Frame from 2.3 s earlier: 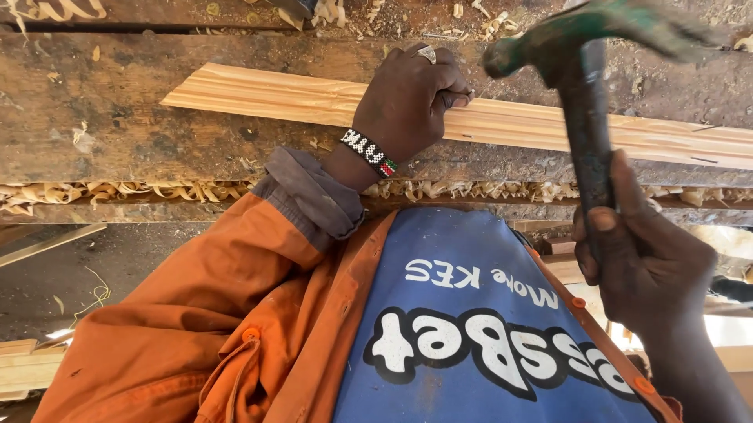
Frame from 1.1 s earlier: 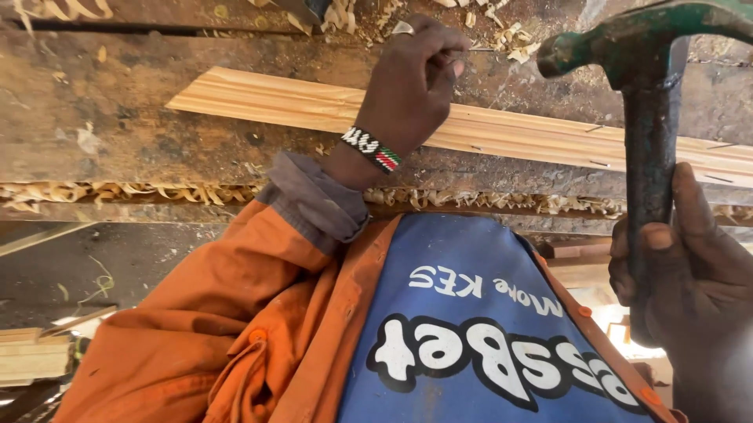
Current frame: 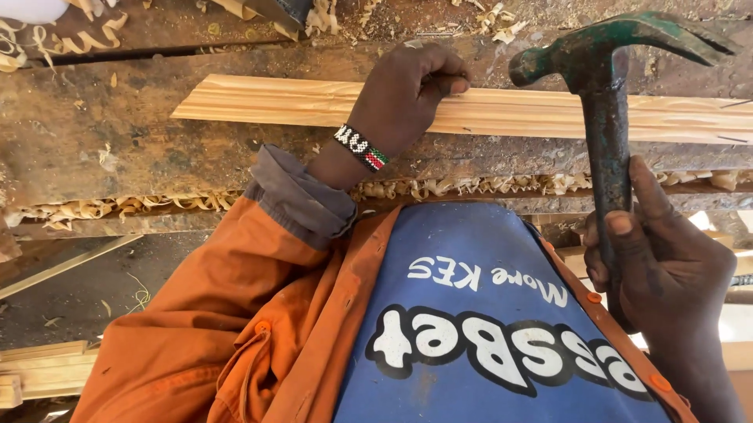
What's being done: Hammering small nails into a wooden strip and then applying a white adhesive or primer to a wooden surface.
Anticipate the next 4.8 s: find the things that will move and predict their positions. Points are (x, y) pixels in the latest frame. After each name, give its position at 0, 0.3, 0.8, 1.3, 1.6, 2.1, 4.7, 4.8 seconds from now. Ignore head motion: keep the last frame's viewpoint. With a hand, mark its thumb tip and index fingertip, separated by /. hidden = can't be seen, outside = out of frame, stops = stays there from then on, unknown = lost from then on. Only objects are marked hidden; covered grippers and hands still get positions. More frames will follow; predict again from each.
green claw hammer: (605, 115) (596, 110) (569, 97) (621, 73) (576, 83) (649, 80) (714, 137) (703, 130)
left hand: (461, 79)/(466, 83) (449, 81)/(459, 87) (449, 83)/(453, 92) (446, 89)/(455, 90) (451, 86)/(447, 94) (404, 53)/(435, 24) unknown
right hand: (614, 219)/(636, 159) (609, 216)/(629, 154) (596, 205)/(612, 150) (620, 210)/(648, 142) (600, 207)/(620, 147) (650, 215)/(682, 139) (673, 225)/(708, 179) (663, 222)/(694, 174)

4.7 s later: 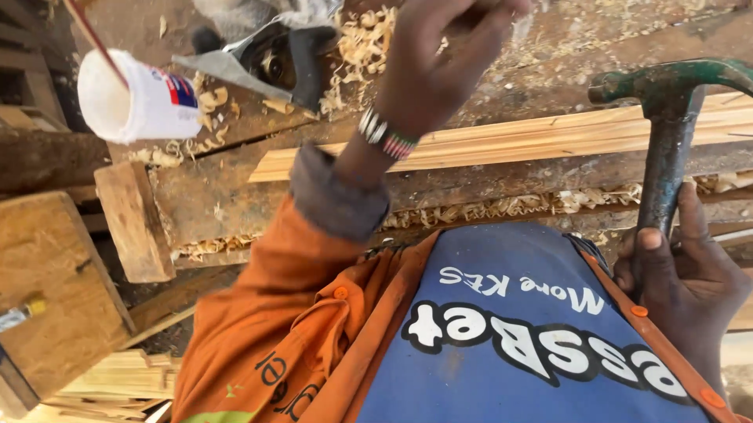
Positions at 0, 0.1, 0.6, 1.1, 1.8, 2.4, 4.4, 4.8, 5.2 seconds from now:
green claw hammer: (671, 139) (649, 135) (512, 157) (415, 171) (365, 187) (351, 198) (335, 165) (370, 167) (412, 187)
small nail: hidden hidden (289, 157) (278, 172) (311, 184) (314, 185) (294, 187) hidden hidden
right hand: (646, 233)/(685, 181) (628, 230)/(661, 178) (512, 244)/(541, 186) (426, 251)/(445, 195) (400, 259)/(400, 211) (383, 265)/(380, 227) (363, 247)/(369, 199) (405, 232)/(400, 196) (430, 267)/(453, 222)

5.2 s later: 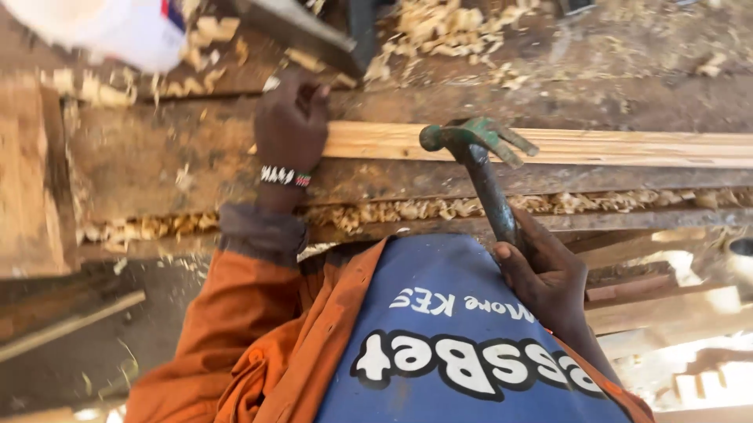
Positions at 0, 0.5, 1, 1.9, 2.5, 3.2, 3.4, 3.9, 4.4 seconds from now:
green claw hammer: (478, 167) (575, 171) (652, 179) (661, 161) (648, 163) (535, 170) (523, 180) (542, 199) (548, 215)
left hand: (324, 88)/(316, 91) (428, 67)/(441, 79) outside outside outside (339, 130)/(339, 129) (327, 117)/(323, 115) (317, 131)/(318, 130) (292, 134)/(294, 134)
right hand: (500, 247)/(512, 207) (574, 258)/(591, 224) (630, 261)/(651, 231) (640, 240)/(656, 212) (640, 245)/(626, 212) (531, 253)/(534, 223) (525, 264)/(531, 234) (556, 288)/(537, 251) (556, 289)/(530, 272)

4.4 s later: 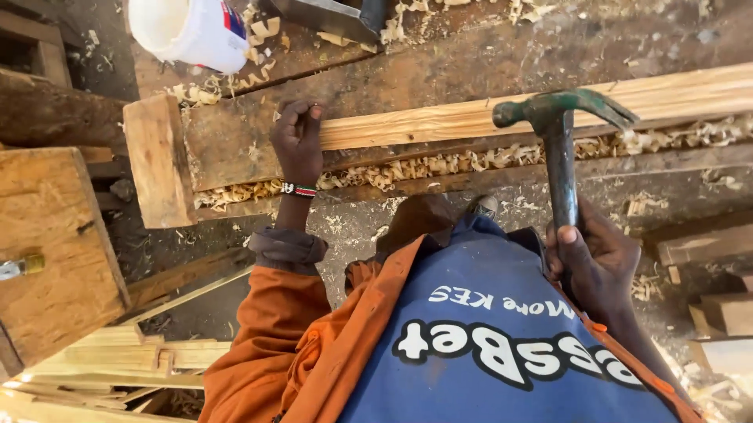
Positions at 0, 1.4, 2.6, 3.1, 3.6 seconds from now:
green claw hammer: (559, 150) (396, 107) (402, 104) (459, 116) (533, 154)
small nail: (315, 106) (360, 113) (351, 114) stops
left hand: (317, 105)/(321, 105) (367, 116)/(374, 110) (319, 94)/(318, 86) (333, 91)/(330, 96) outside
right hand: (563, 228)/(547, 216) (415, 184)/(429, 140) (426, 175)/(427, 136) (441, 201)/(479, 170) (496, 244)/(532, 219)

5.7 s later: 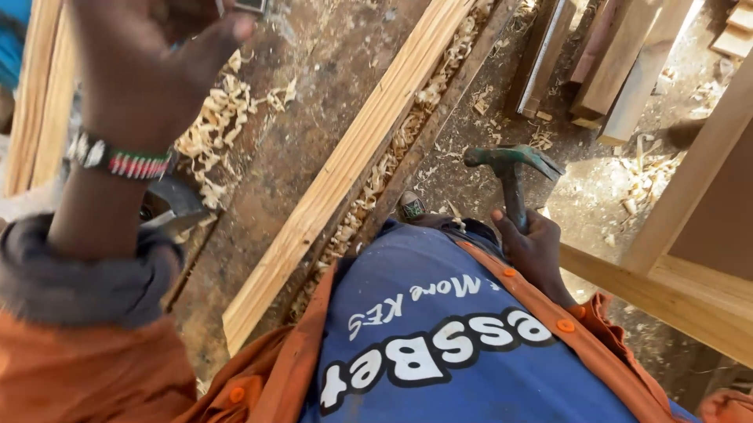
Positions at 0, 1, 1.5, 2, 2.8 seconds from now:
green claw hammer: (509, 179) (399, 238) (341, 284) (275, 317) (268, 321)
small nail: hidden (164, 370) (204, 354) (226, 344) (242, 328)
right hand: (495, 212)/(512, 238) (393, 273)/(424, 294) (361, 333)/(378, 334) (316, 372)/(332, 353) (332, 352)/(303, 328)

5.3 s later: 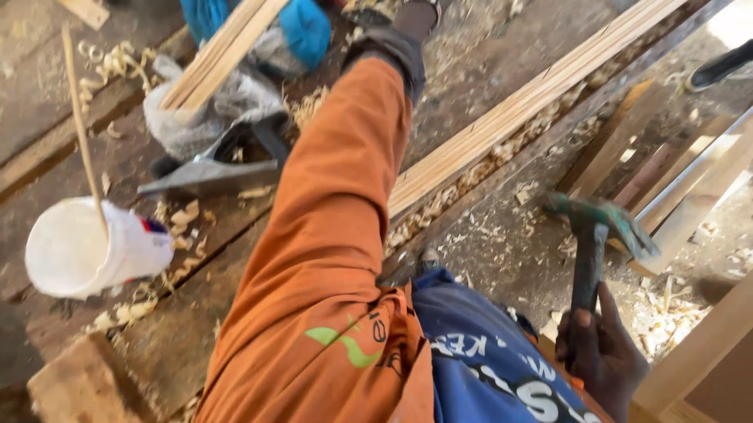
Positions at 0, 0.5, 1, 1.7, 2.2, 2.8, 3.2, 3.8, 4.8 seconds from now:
green claw hammer: (591, 244) (595, 209) (506, 197) (386, 204) (351, 229) (325, 247) (308, 241) (308, 243) (297, 222)
small nail: hidden hidden hidden (248, 270) (281, 259) (294, 256) stops
right hand: (583, 313)/(605, 284) (589, 274)/(608, 247) (518, 257)/(527, 220) (417, 254)/(413, 211) (391, 271)/(382, 231) (373, 274)/(356, 244) (355, 270)/(336, 238) (355, 266)/(337, 241) (349, 262)/(331, 227)

